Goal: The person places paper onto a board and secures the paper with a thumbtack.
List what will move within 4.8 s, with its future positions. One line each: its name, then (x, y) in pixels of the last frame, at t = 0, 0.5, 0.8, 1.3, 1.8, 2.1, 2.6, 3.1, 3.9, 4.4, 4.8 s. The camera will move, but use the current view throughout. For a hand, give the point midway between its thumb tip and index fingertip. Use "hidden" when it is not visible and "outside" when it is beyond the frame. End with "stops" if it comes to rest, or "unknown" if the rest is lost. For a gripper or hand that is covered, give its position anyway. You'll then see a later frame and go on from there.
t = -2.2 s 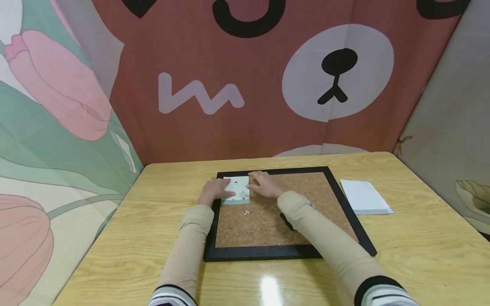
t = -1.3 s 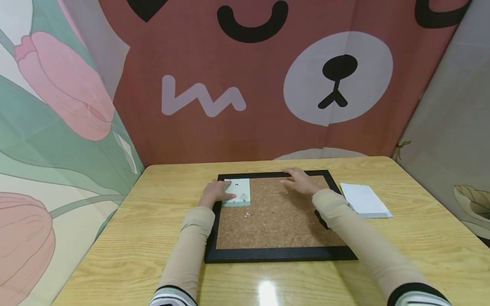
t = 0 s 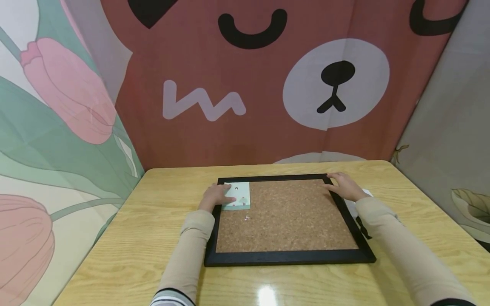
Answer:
white note paper with gray-blue strip: (367, 194) (367, 194) (367, 194) (367, 194) (361, 203) (361, 203) (361, 203) (360, 201) (364, 200) stops
right hand: (328, 181) (343, 184) (352, 186) (361, 190) (361, 191) (361, 193) (361, 197) (364, 198) (380, 187) stops

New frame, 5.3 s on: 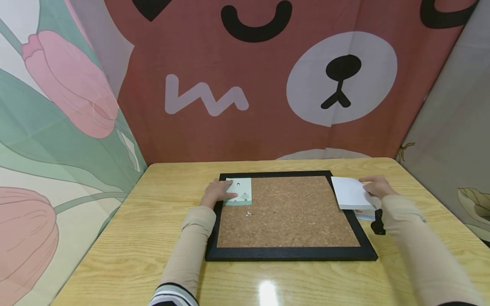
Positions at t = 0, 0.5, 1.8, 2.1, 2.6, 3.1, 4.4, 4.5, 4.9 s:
white note paper with gray-blue strip: (353, 193) (341, 192) (311, 188) (304, 186) (294, 187) (285, 187) (276, 191) (274, 190) (269, 190)
right hand: (366, 185) (356, 184) (324, 178) (317, 177) (308, 177) (297, 178) (287, 179) (285, 179) (281, 179)

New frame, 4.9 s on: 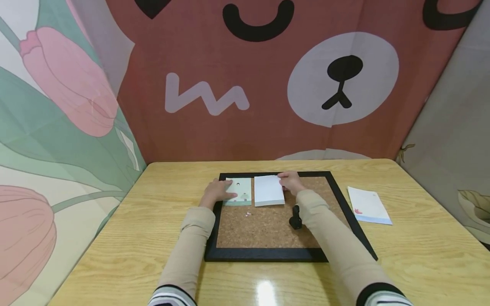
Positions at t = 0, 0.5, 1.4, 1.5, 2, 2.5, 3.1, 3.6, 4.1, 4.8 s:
right hand: (281, 179) (278, 180) (275, 186) (277, 187) (271, 186) stops

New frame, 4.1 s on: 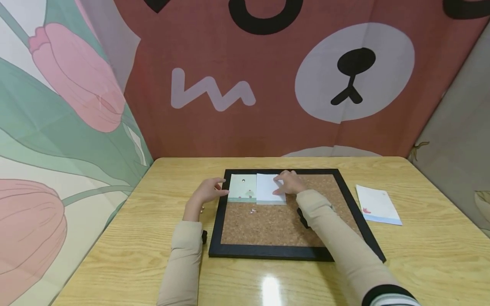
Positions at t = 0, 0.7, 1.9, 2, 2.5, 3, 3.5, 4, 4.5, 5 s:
metal thumbtack: hidden hidden hidden (201, 210) (207, 200) (211, 198) (215, 197) (232, 187) (247, 181) (261, 177)
left hand: (229, 186) (206, 196) (200, 208) (200, 209) (206, 201) (208, 197) (216, 196) (231, 188) (247, 181) (261, 178)

